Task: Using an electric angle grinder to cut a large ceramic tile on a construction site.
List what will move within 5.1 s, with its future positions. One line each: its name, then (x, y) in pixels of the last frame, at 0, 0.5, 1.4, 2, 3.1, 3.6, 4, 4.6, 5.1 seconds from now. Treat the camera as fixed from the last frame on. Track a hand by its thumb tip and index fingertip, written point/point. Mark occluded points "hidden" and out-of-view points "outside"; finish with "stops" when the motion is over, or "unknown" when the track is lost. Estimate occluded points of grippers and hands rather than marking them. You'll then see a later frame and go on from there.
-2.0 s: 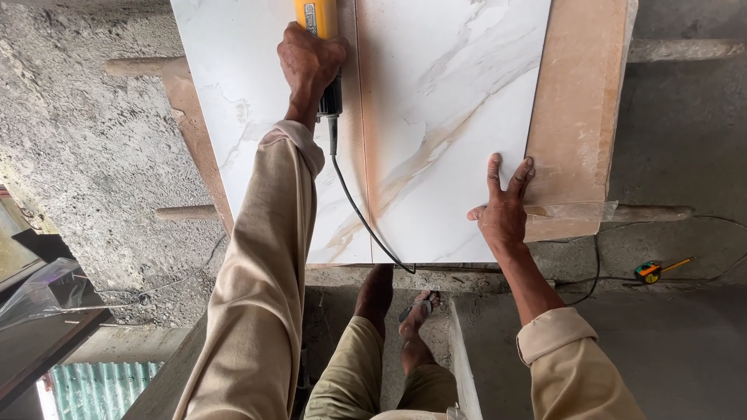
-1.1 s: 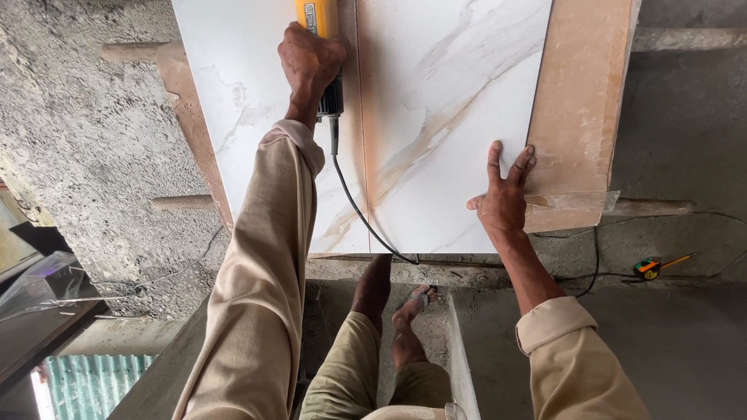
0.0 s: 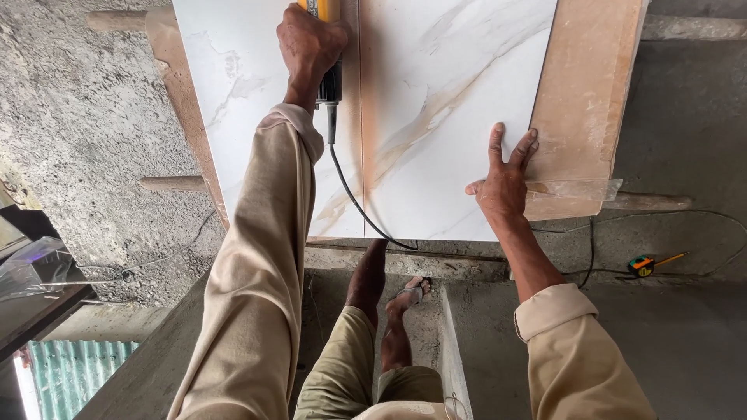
yellow angle grinder: (323, 18) (323, 27) (323, 46) (322, 63) (326, 86) (328, 95) (328, 101) (329, 110) (330, 119)
left hand: (337, 30)/(321, 34) (338, 38)/(320, 40) (335, 60)/(318, 61) (338, 70)/(319, 75) (338, 86)/(323, 99) (336, 103)/(325, 113) (341, 108)/(326, 117) (340, 119)/(321, 118) (343, 123)/(328, 133)

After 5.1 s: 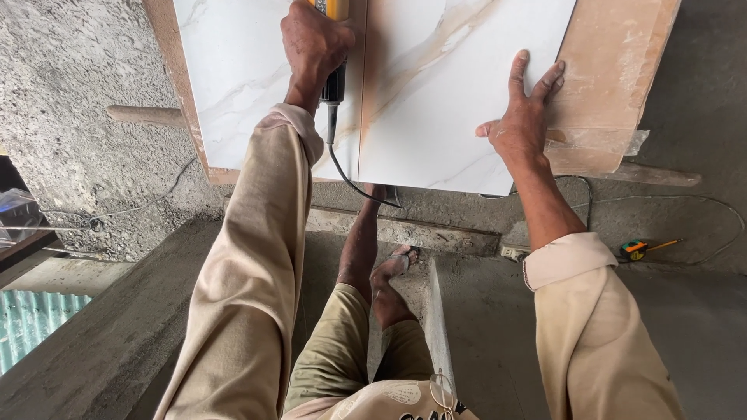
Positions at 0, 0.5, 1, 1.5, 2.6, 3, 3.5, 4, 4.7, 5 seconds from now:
yellow angle grinder: (331, 18) (332, 26) (330, 37) (329, 46) (328, 65) (326, 74) (327, 83) (328, 100) (330, 119) (331, 131)
left hand: (347, 26)/(328, 36) (346, 34)/(326, 45) (347, 44)/(327, 53) (343, 57)/(322, 53) (337, 83)/(320, 77) (336, 95)/(321, 90) (339, 107)/(325, 104) (337, 117)/(328, 118) (338, 123)/(326, 131) (340, 135)/(327, 144)
right hand: (480, 133)/(525, 51) (480, 133)/(525, 52) (479, 133)/(526, 53) (480, 133)/(525, 52) (452, 197)/(503, 135) (452, 199)/(502, 136) (454, 200)/(502, 138) (456, 198)/(501, 139) (453, 200)/(501, 139) (452, 202)/(498, 142)

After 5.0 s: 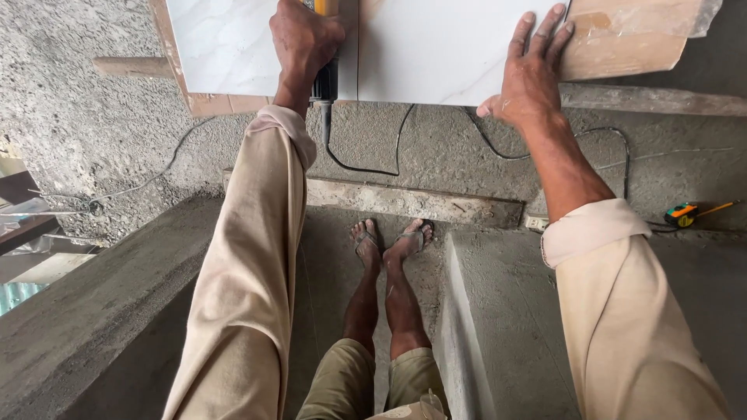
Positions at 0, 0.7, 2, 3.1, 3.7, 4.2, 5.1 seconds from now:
yellow angle grinder: (323, 14) (325, 31) (315, 42) (319, 68) (319, 78) (319, 86) (318, 99)
left hand: (335, 21)/(320, 33) (335, 41)/(321, 49) (335, 71)/(306, 59) (336, 90)/(309, 80) (340, 98)/(308, 91) (335, 107)/(310, 98) (334, 120)/(308, 108)
right hand: (474, 109)/(533, 14) (470, 109)/(529, 17) (475, 105)/(532, 9) (470, 106)/(528, 11) (468, 108)/(526, 17) (469, 108)/(525, 19) (467, 111)/(521, 26)

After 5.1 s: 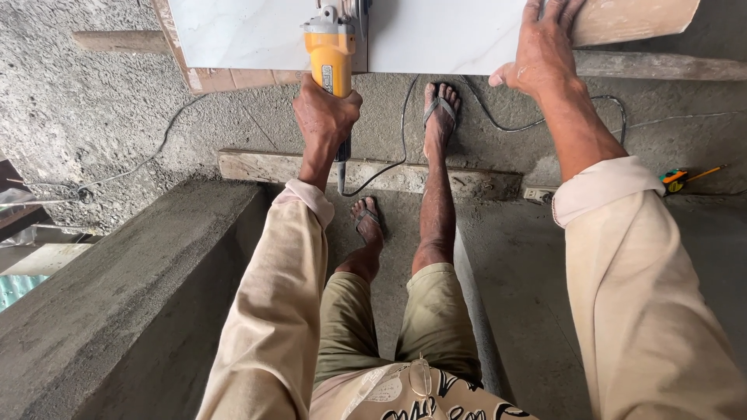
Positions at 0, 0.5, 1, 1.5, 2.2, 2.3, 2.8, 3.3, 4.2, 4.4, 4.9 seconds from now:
yellow angle grinder: (331, 72) (332, 79) (332, 86) (333, 92) (334, 112) (334, 109) (334, 117) (334, 117) (310, 201) (305, 215) (282, 229)
white marble-patterned tile piece: (456, 23) (456, 23) (456, 23) (456, 23) (456, 23) (456, 23) (456, 23) (456, 23) (456, 23) (456, 23) outside
left hand: (349, 95)/(322, 83) (349, 100)/(322, 90) (350, 108)/(323, 99) (352, 113)/(325, 104) (354, 131)/(325, 121) (353, 130)/(325, 121) (356, 136)/(325, 128) (356, 138)/(325, 131) (340, 214)/(311, 208) (339, 227)/(310, 226) (318, 241)/(290, 246)
right hand: (485, 81)/outside (486, 83)/outside (486, 83)/outside (487, 83)/(535, 0) (488, 83)/outside (487, 82)/outside (487, 82)/outside (488, 81)/outside (575, 50)/(562, 73) (516, 43)/(479, 77) (559, 58)/(535, 78)

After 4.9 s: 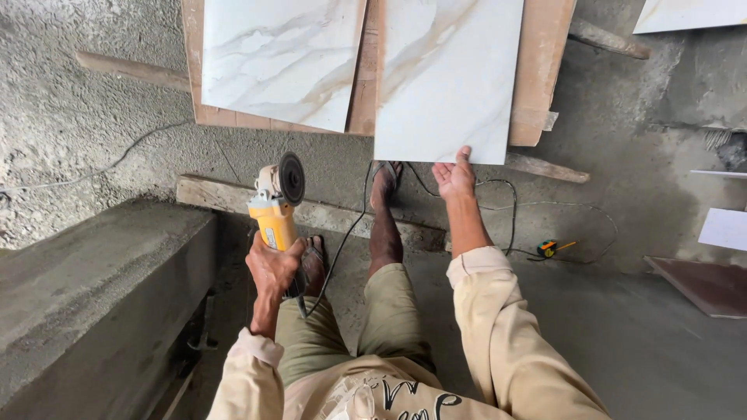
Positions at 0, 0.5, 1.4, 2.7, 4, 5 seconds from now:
yellow angle grinder: (277, 228) (278, 242) (294, 248) (301, 272) (309, 223) (326, 143)
white marble-patterned tile piece: (452, 41) (448, 107) (422, 138) (422, 151) (428, 126) (443, 96)
left hand: (304, 239)/(280, 242) (303, 255)/(280, 254) (312, 272)/(291, 262) (315, 293)/(295, 285) (321, 249)/(301, 235) (341, 165)/(320, 158)
right hand: (469, 146)/(455, 157) (470, 201)/(460, 210) (446, 234)/(429, 244) (442, 233)/(425, 244) (446, 232)/(426, 243) (453, 231)/(434, 244)

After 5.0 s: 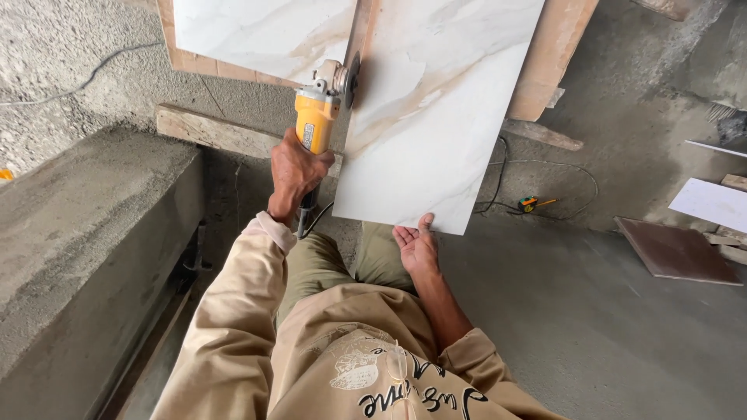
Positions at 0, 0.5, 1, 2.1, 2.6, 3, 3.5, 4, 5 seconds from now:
yellow angle grinder: (313, 128) (330, 81) (352, 15) outside outside outside outside (247, 159) (195, 335)
white marble-patterned tile piece: (441, 79) (467, 30) (479, 40) (492, 38) (484, 45) (480, 47) (487, 43) outside (366, 296)
left hand: (327, 154)/(306, 143) (346, 110)/(324, 100) (369, 45)/(339, 36) outside (382, 11)/(350, 2) outside outside (278, 175)/(250, 169) (217, 377)/(204, 367)
right hand: (433, 215)/(415, 223) (439, 218)/(422, 227) (441, 225)/(425, 225) (453, 223)/(441, 227) (454, 225)/(438, 226) (453, 227)/(441, 226) (450, 218)/(439, 218) (416, 170)/(408, 167) (214, 371)/(233, 344)

